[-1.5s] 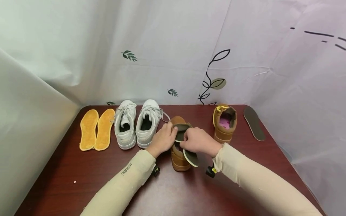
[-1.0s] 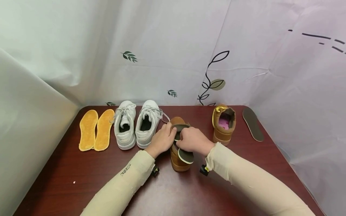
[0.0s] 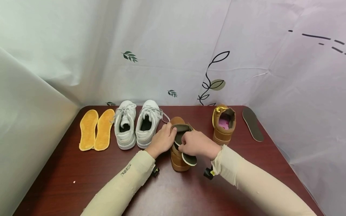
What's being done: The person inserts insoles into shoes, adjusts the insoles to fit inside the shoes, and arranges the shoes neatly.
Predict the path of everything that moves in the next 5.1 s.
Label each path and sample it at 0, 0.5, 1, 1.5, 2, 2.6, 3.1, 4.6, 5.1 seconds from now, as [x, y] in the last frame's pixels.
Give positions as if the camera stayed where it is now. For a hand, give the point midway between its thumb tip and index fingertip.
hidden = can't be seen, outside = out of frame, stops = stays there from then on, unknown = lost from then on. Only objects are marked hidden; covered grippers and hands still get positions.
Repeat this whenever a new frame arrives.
dark olive insole: [185, 149] [184, 148] [184, 148] [184, 147] [181, 142] [178, 139] [178, 139] [182, 142] [182, 142]

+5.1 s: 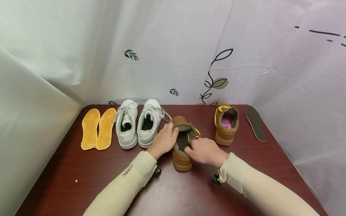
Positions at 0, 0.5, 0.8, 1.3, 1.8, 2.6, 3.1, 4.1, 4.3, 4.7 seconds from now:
brown shoe with yellow laces: [182, 144] [182, 144] [182, 145] [182, 145] [183, 145] [183, 143] [185, 142] [198, 119] [200, 116] [203, 117]
dark olive insole: [183, 142] [182, 142] [182, 141] [182, 142] [183, 143] [184, 147] [185, 153] [199, 125] [202, 121] [204, 120]
left hand: [173, 131] [173, 131] [173, 131] [173, 131] [173, 130] [167, 136] [169, 142] [187, 126] [189, 127] [194, 128]
right hand: [188, 152] [187, 154] [187, 153] [181, 155] [180, 164] [181, 170] [183, 174] [201, 143] [204, 139] [203, 136]

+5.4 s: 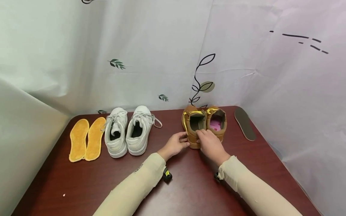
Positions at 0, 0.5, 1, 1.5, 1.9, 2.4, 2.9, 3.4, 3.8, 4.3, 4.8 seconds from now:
brown shoe with yellow laces and pink interior: [216, 125] [216, 125] [216, 124] [216, 126] [217, 125] [217, 124] [217, 124] [216, 124] [222, 118] [217, 111] [197, 117]
left hand: [187, 139] [184, 141] [184, 149] [174, 148] [170, 149] [171, 152] [167, 152] [165, 151] [167, 150] [167, 147] [171, 145]
right hand: [195, 138] [195, 137] [202, 135] [210, 138] [211, 141] [212, 142] [211, 145] [213, 145] [219, 141] [214, 139] [199, 146]

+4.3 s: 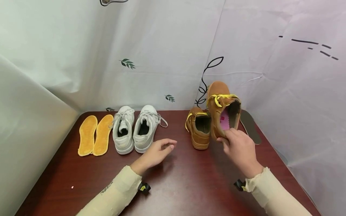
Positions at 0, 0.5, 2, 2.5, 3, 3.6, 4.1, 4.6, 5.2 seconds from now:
brown shoe with yellow laces and pink interior: [224, 112] [204, 116] [177, 144] stops
left hand: [173, 146] [177, 144] [167, 141] [165, 142] [165, 141] [168, 133] [170, 132] [169, 134] [169, 135]
right hand: [220, 140] [205, 146] [174, 169] [172, 169] [172, 168] [172, 168] [173, 169] [174, 169] [176, 165]

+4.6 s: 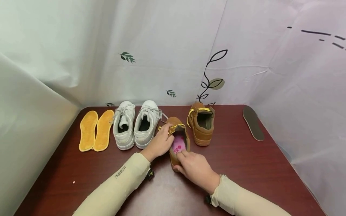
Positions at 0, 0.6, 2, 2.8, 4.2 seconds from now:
right hand: [175, 166] [176, 162] [182, 159] [226, 118] [250, 136]

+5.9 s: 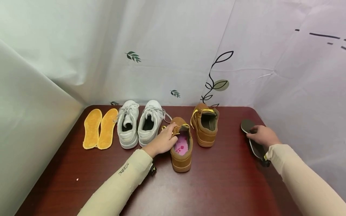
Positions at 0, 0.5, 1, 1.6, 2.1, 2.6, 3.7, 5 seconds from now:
dark olive insole: [255, 141] [249, 132] [235, 131] [216, 148] [201, 158] [188, 150] [185, 152] [179, 143]
right hand: [249, 133] [245, 131] [233, 132] [212, 148] [196, 157] [183, 150] [181, 154] [179, 153]

